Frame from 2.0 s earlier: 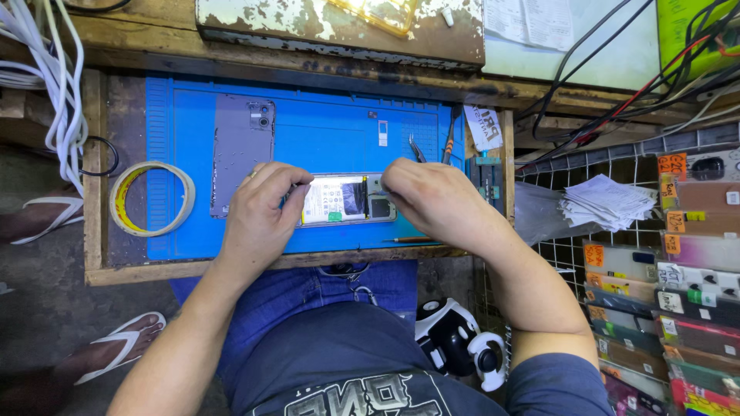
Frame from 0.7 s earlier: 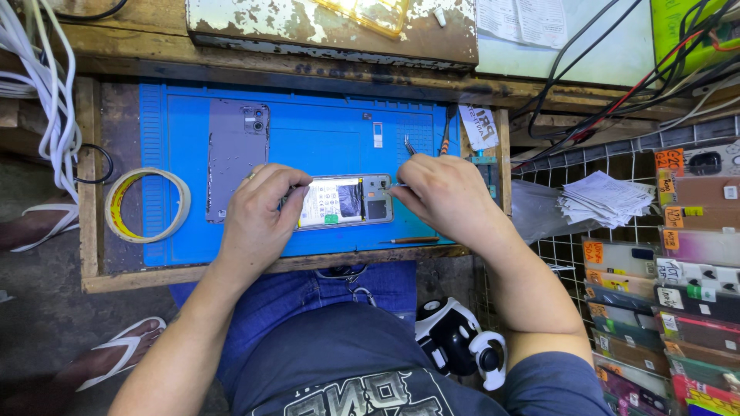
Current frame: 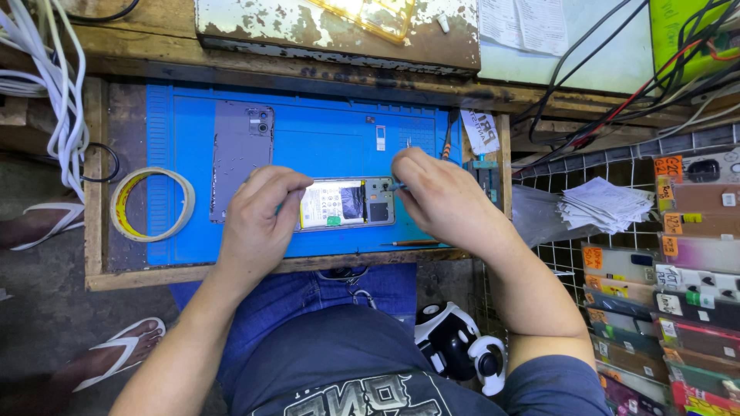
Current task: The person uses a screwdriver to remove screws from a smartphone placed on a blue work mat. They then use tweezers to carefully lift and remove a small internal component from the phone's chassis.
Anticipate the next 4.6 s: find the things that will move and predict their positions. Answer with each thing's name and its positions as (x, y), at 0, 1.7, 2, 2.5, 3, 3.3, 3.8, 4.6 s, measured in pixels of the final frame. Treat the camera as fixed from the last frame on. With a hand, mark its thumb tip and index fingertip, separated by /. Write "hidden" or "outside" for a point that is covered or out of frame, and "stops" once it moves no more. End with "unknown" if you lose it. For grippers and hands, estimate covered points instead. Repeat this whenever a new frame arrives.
slim silver precision hand tool: (400, 187) (400, 188) (394, 191) (394, 187) (396, 185) (395, 186) (407, 178) (415, 181)
left hand: (300, 190)/(305, 182) outside (326, 362)/(338, 353) (335, 221)/(334, 200) (335, 208)/(335, 196) (335, 209)/(335, 196) (335, 200)/(334, 188) (343, 190)/(342, 177)
right hand: (395, 198)/(406, 182) (395, 194)/(406, 184) (395, 198)/(398, 187) (394, 194)/(398, 183) (394, 193)/(395, 179) (392, 192)/(393, 177) (398, 185)/(401, 161) (407, 191)/(442, 157)

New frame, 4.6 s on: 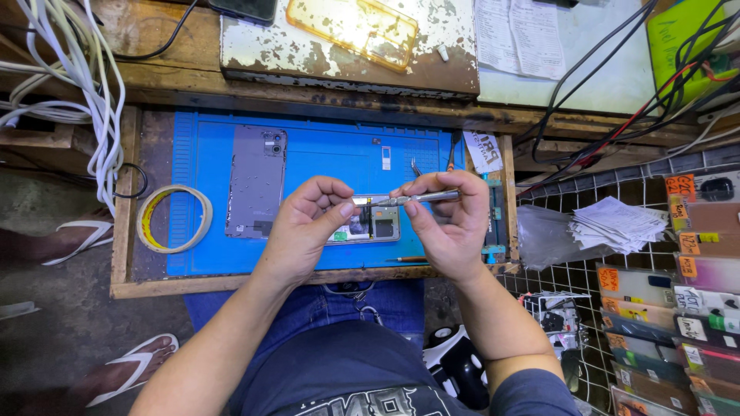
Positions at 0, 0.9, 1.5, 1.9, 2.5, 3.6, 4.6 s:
slim silver precision hand tool: (416, 198) (412, 201) (408, 209) (407, 209) (405, 210) (408, 208) (413, 202)
left hand: (350, 206)/(350, 195) (364, 227)/(366, 214) (370, 229)/(371, 216) (370, 230)/(363, 222) (374, 230)/(368, 219) (376, 227)/(377, 212) (382, 214)/(383, 203)
right hand: (409, 208)/(440, 176) (402, 212)/(424, 175) (394, 220)/(408, 188) (393, 221)/(408, 190) (394, 219)/(410, 187) (394, 216)/(411, 189) (409, 208)/(427, 180)

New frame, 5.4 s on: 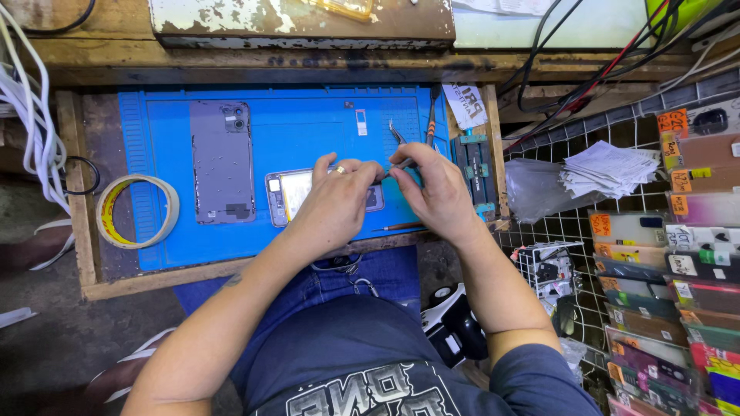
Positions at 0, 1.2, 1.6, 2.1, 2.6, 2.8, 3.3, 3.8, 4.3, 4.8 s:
slim silver precision hand tool: (399, 166) (388, 171) (378, 173) (375, 177) (373, 176) (376, 169) (377, 173) (393, 149) (378, 150) (382, 154)
left hand: (362, 192)/(378, 179) (333, 222)/(331, 170) (323, 224)/(321, 170) (326, 223)/(322, 169) (327, 221)/(322, 171) (327, 220)/(323, 169) (328, 219)/(324, 170) (304, 207)/(296, 163) (208, 187)/(208, 180) (214, 178)/(210, 185)
right hand: (393, 173)/(402, 151) (380, 178)/(394, 170) (375, 177)/(395, 170) (374, 175)/(391, 170) (376, 172)/(394, 167) (376, 178)/(388, 164) (377, 173)/(395, 164) (392, 155)/(395, 144) (380, 155)/(382, 146) (380, 159)/(383, 150)

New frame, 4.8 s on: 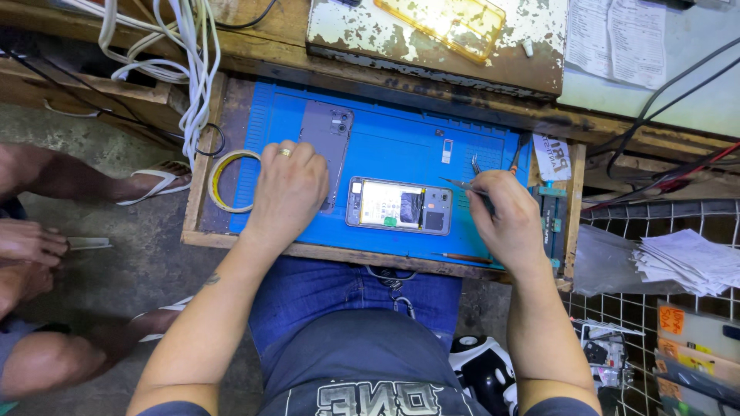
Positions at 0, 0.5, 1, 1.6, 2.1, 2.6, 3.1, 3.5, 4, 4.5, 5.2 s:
slim silver precision hand tool: (474, 188) (492, 191) (512, 197) (502, 208) (495, 208) (496, 210) (485, 216) (480, 216) (481, 216) (470, 213) (472, 212)
left hand: (321, 170)/(316, 175) (363, 172)/(357, 169) (429, 194)/(424, 184) (428, 192)/(424, 183) (430, 193)/(427, 185) (433, 196)/(428, 188) (437, 220)/(434, 212) (441, 222)/(451, 214) (443, 226)/(458, 215) (437, 230)/(446, 206) (415, 235)/(425, 183)
right hand: (470, 193)/(476, 184) (492, 197)/(505, 195) (498, 201)/(542, 188) (486, 212)/(539, 200) (482, 215)/(531, 203) (481, 218)/(531, 208) (471, 224)/(505, 198) (472, 223)/(495, 203) (473, 222)/(493, 203) (470, 222)/(480, 212) (471, 214)/(483, 204)

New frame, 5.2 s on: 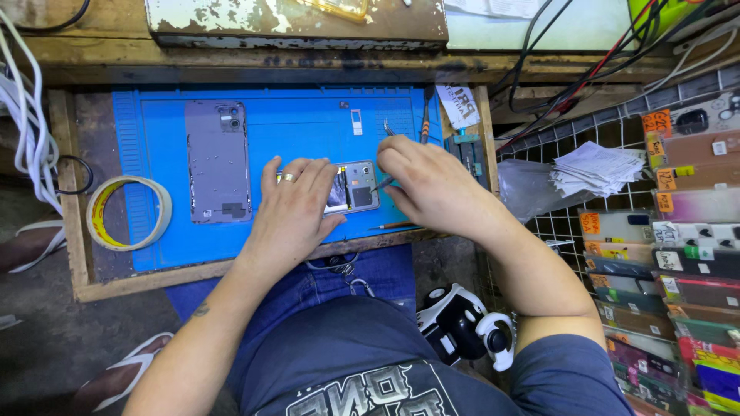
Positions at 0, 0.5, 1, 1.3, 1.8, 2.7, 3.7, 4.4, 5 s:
slim silver precision hand tool: (386, 183) (382, 184) (374, 186) (378, 179) (376, 188) (389, 143) (388, 139) (388, 146) (389, 148)
left hand: (340, 221)/(333, 165) (338, 219)/(331, 165) (298, 198)/(286, 156) (158, 163)/(164, 156) (177, 165)/(180, 173) (218, 153)/(210, 157) (201, 121)/(201, 87) (199, 117)/(202, 101) (195, 109)/(200, 106)
right hand: (386, 185)/(395, 172) (382, 186)/(390, 174) (372, 189)/(383, 178) (374, 187)/(387, 174) (378, 193)/(383, 183) (384, 150)/(403, 130) (382, 146)/(400, 121) (382, 152)/(400, 125) (385, 153)/(400, 130)

